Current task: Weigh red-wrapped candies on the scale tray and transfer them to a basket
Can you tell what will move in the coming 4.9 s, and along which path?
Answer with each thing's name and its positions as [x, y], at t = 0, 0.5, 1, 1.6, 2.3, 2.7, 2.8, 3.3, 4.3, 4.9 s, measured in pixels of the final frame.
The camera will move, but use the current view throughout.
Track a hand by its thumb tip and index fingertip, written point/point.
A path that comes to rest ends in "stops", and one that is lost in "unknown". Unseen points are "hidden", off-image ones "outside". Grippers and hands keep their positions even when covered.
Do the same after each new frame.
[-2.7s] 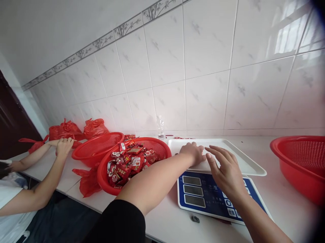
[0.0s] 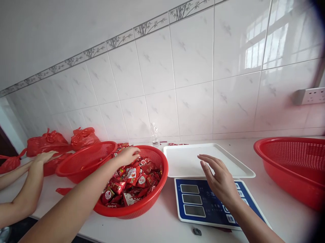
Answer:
red patterned candy packet: hidden hidden hidden [147, 155] [181, 166] stops
red and yellow snack packet: hidden hidden hidden hidden hidden [139, 158] [139, 158] [149, 155] [171, 149] [189, 158]
small red and white candy: hidden hidden hidden hidden hidden hidden hidden [152, 159] [164, 130] [171, 143]
left hand: [138, 155]/[140, 152] [152, 173]/[154, 170] [152, 180]/[153, 174] [150, 161]/[152, 158] [164, 156]/[164, 155] [143, 179]/[153, 171] [146, 179]/[154, 172] [152, 163]/[156, 161] [162, 133]/[164, 127] [171, 146]/[173, 141]

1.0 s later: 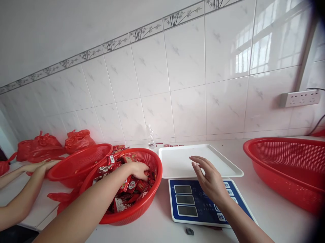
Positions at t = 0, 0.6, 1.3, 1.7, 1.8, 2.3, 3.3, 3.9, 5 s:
red patterned candy packet: hidden [142, 157] [175, 167] stops
red and yellow snack packet: hidden hidden hidden [134, 160] [134, 160] [144, 157] [166, 150] [182, 159] [188, 159]
small red and white candy: hidden hidden hidden hidden hidden [148, 160] [158, 132] [166, 145] hidden
left hand: [147, 181]/[148, 176] [145, 162]/[147, 160] [159, 158]/[159, 157] [138, 181]/[148, 173] [141, 181]/[149, 174] [147, 165]/[151, 163] [157, 135]/[159, 129] [166, 147]/[168, 143] [187, 172]/[191, 158]

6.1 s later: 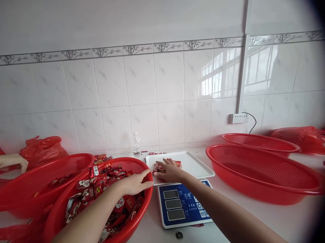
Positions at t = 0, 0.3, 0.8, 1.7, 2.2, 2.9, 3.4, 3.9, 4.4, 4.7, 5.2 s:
red patterned candy packet: [164, 175] [164, 175] [164, 175] [164, 175] [159, 173] [194, 149] hidden hidden hidden hidden hidden
red and yellow snack packet: [176, 164] [173, 163] [172, 157] [218, 167] [252, 174] stops
left hand: [153, 182]/[151, 169] [153, 183]/[151, 170] [153, 183]/[151, 170] [153, 182]/[151, 170] [154, 182]/[151, 170] [153, 182]/[151, 169] [152, 180]/[148, 166] [136, 185]/[138, 180] [133, 186]/[138, 184] [133, 171]/[131, 176] [131, 187]/[138, 184]
right hand: [154, 175]/[156, 163] [157, 172]/[155, 165] [177, 153]/[174, 154] [194, 162]/[192, 151] [153, 174]/[152, 163] [197, 153]/[194, 148] [219, 156]/[220, 149] [186, 151]/[178, 146] [174, 174]/[168, 170] stops

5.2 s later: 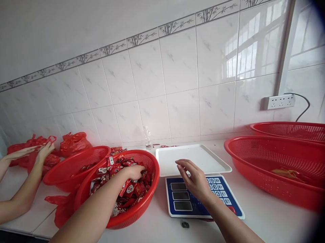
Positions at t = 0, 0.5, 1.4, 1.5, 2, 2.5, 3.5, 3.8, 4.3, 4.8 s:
small red candy with white label: hidden hidden [140, 153] [140, 149] [171, 151] [171, 159] [170, 162] stops
left hand: [140, 176]/[147, 173] [140, 180]/[150, 173] [143, 159]/[144, 153] [145, 155]/[145, 149] [173, 153]/[174, 149] [172, 162]/[172, 154] [145, 176]/[144, 172] [150, 180]/[149, 174] [149, 182]/[148, 181] [148, 182]/[148, 182]
right hand: [180, 167]/[175, 163] [182, 165]/[177, 158] [180, 165]/[176, 160] [181, 165]/[176, 159] [177, 166]/[175, 159] [180, 165]/[180, 171] [182, 161]/[183, 149] [182, 161]/[182, 150] [181, 162]/[181, 151] [181, 162]/[180, 153]

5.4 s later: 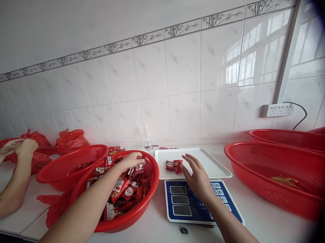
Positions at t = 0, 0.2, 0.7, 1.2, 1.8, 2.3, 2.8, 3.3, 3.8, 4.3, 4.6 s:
dark red candy packet: [137, 169] [139, 167] [138, 169] [138, 163] [164, 156] [168, 159] [171, 160] [195, 154] stops
small red and orange candy: hidden hidden hidden [144, 159] [169, 153] [167, 153] [166, 154] [172, 149] [168, 152] [168, 157] [171, 159]
left hand: [145, 161]/[143, 162] [146, 161]/[144, 160] [144, 162]/[145, 160] [143, 155]/[143, 154] [165, 149]/[166, 149] [165, 155]/[168, 150] [163, 153]/[168, 144] [174, 151]/[176, 150] [167, 155]/[169, 152] [167, 155]/[169, 152] [170, 153]/[171, 150]
right hand: [182, 165]/[181, 156] [182, 165]/[182, 156] [183, 164]/[182, 155] [183, 164]/[182, 155] [185, 163]/[184, 154] [184, 163]/[183, 154] [180, 168]/[178, 155] [196, 157]/[192, 152] stops

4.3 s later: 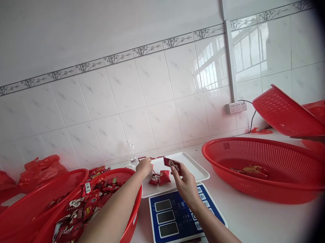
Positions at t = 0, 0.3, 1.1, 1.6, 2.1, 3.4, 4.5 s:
dark red candy packet: [172, 164] [172, 164] [163, 176] [162, 177] [161, 176] hidden hidden
left hand: [151, 168]/[152, 165] [153, 165]/[154, 161] [136, 177]/[136, 174] [127, 207]/[129, 199] [121, 207]/[121, 206] [120, 212]/[125, 207] [125, 171]/[127, 169]
right hand: [172, 166]/[169, 162] [172, 166]/[168, 163] [164, 177]/[162, 168] [163, 176]/[161, 170] [163, 176]/[160, 171] [166, 175]/[163, 170] [166, 175]/[163, 171]

